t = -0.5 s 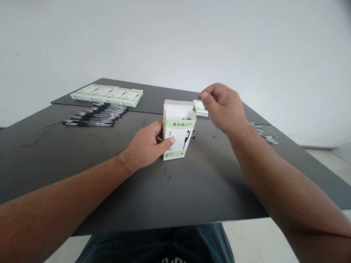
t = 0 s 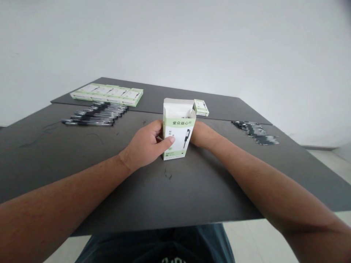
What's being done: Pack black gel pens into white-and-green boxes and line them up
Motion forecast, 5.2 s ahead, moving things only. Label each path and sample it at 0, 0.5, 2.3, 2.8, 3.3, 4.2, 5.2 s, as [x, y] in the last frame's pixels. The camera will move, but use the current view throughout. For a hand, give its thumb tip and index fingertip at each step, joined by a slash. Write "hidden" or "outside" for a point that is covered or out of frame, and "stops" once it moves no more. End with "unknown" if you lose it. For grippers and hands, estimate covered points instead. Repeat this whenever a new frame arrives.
black gel pen: hidden hidden hidden [236, 50] [203, 76] hidden hidden
left hand: [174, 139]/[173, 130] [174, 141]/[172, 132] [175, 141]/[174, 131] [174, 142]/[172, 134] [176, 144]/[174, 136] [174, 139]/[169, 109] [172, 140]/[172, 114]

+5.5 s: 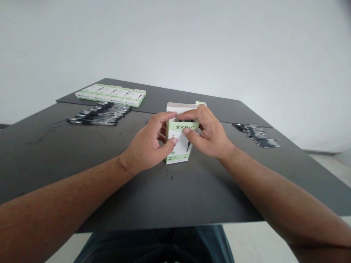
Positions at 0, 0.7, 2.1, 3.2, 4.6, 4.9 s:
left hand: [174, 141]/[176, 116] [175, 141]/[176, 117] [169, 130]/[177, 121] [170, 134]/[183, 124] [170, 131]/[176, 125] [170, 131]/[176, 125]
right hand: [185, 131]/[179, 121] [187, 128]/[192, 109] [202, 118]/[190, 113] [192, 121]/[184, 118] [186, 131]/[183, 123] [187, 131]/[188, 125]

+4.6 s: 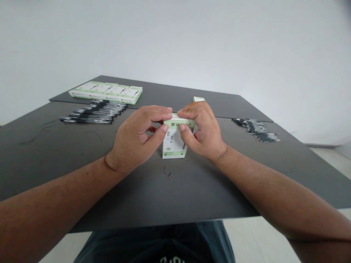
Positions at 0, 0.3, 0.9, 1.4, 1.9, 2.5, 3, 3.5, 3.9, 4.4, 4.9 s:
white-and-green pen box: [175, 137] [175, 137] [179, 127] [172, 107] [186, 103] [188, 101] stops
white-and-green pen box: [131, 92] [131, 92] [131, 92] [131, 92] [131, 92] [131, 92] [131, 92] [131, 92] [131, 92] [131, 92] [140, 95]
left hand: [165, 127]/[171, 121] [165, 127]/[171, 121] [173, 137]/[171, 127] [169, 112]/[165, 101] [185, 108]/[183, 102] [184, 113]/[189, 106] [184, 113]/[188, 107] [184, 114]/[188, 106] [171, 114]/[175, 102] [143, 108]/[138, 95] [142, 104]/[140, 99]
right hand: [181, 127]/[178, 118] [183, 127]/[184, 121] [197, 108]/[195, 107] [206, 118]/[202, 118] [204, 118]/[201, 117] [205, 117]/[206, 107] [205, 119]/[205, 109] [205, 119]/[204, 110] [210, 116]/[211, 109] stops

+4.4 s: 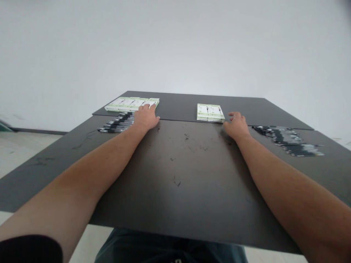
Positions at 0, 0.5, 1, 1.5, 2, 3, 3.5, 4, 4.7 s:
white-and-green pen box: [152, 102] [157, 105] [174, 123] [186, 152] [183, 154] stops
bunch of black gel pens: [112, 129] [112, 129] [112, 129] [112, 129] [119, 128] [147, 147] [161, 140] stops
left hand: [159, 118]/[155, 106] [159, 114]/[157, 109] [171, 136]/[171, 127] [184, 179]/[183, 159] [122, 128]/[125, 122] [155, 144]/[158, 137] [171, 140]/[172, 132] [168, 145]/[170, 131] [167, 148]/[167, 143]

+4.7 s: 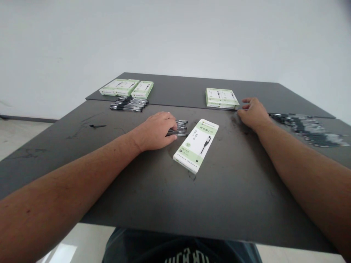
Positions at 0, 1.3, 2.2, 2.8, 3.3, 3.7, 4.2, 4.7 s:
left hand: [175, 137]/[175, 132] [176, 134]/[177, 126] [175, 129]/[173, 120] [175, 127]/[172, 121] stops

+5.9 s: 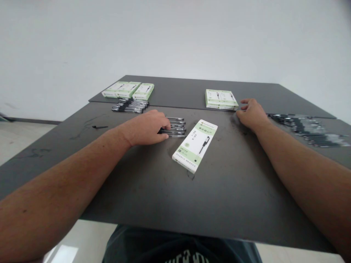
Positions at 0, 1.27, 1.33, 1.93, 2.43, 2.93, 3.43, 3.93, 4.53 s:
white-and-green pen box: [196, 145] [218, 174] [220, 176] [193, 117] [234, 166] [237, 166] [232, 149] [206, 136] [206, 135]
black gel pen: hidden [165, 136] [165, 136] [165, 136] [165, 136] [164, 137] [194, 115] hidden [218, 90]
left hand: [167, 136]/[168, 133] [192, 180]/[214, 169] [196, 186]/[215, 172] [184, 147]/[196, 117] [208, 180]/[218, 164] [211, 185]/[216, 173] [211, 172]/[208, 152] [202, 143]/[201, 125] [202, 142]/[200, 124]
right hand: [238, 113]/[240, 103] [238, 113]/[240, 103] [238, 113]/[240, 103] [234, 104]/[234, 94] [203, 128]/[195, 123] [167, 137]/[163, 137] [194, 117]/[187, 114] [271, 43]/[285, 25] [213, 104]/[218, 101]

